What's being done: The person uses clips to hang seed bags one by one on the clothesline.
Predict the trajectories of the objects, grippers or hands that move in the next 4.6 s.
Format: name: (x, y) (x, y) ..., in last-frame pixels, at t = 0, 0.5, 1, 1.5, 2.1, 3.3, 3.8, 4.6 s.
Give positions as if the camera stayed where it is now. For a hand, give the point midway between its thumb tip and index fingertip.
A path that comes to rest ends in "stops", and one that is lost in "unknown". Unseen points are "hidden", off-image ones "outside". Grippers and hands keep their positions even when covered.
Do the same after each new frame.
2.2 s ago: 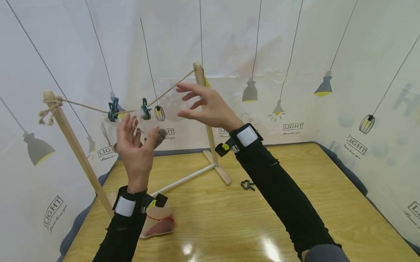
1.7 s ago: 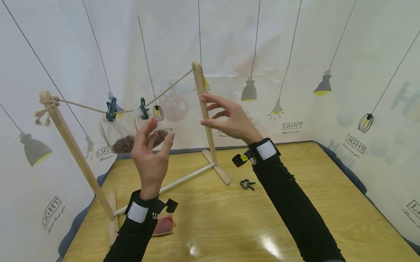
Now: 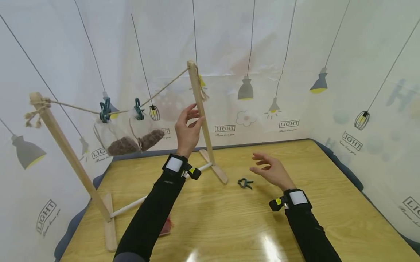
dark green plastic clip: (245, 183) (245, 183) (244, 182) (245, 183) (246, 178) (231, 152) (225, 154) (221, 146)
left hand: (201, 112) (201, 111) (201, 111) (201, 112) (201, 111) (215, 146) (223, 157) (218, 152)
right hand: (250, 159) (248, 170) (246, 180) (249, 182) (249, 178) (238, 156) (233, 158) (230, 148)

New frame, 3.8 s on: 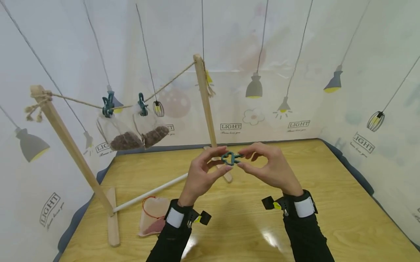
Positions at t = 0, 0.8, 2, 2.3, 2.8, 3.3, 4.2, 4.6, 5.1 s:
dark green plastic clip: (231, 158) (227, 150) (239, 147) (245, 145) stops
mesh bag of red seeds: (153, 218) (153, 218) (153, 218) (153, 218) (153, 218) (153, 218) (161, 219) (162, 217) (167, 212)
left hand: (228, 157) (223, 151) (213, 149) (195, 148) (165, 156) (152, 178) (153, 207) (155, 201) (160, 189)
right hand: (238, 158) (235, 148) (246, 143) (253, 142) stops

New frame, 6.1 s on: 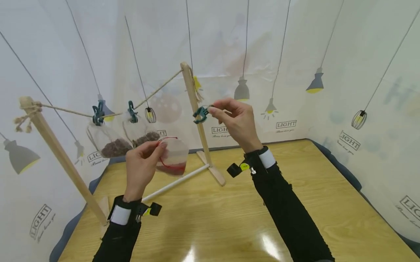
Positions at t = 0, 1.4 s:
dark green plastic clip: (201, 114) (167, 74)
mesh bag of red seeds: (173, 156) (178, 113)
left hand: (168, 143) (168, 100)
right hand: (211, 110) (171, 68)

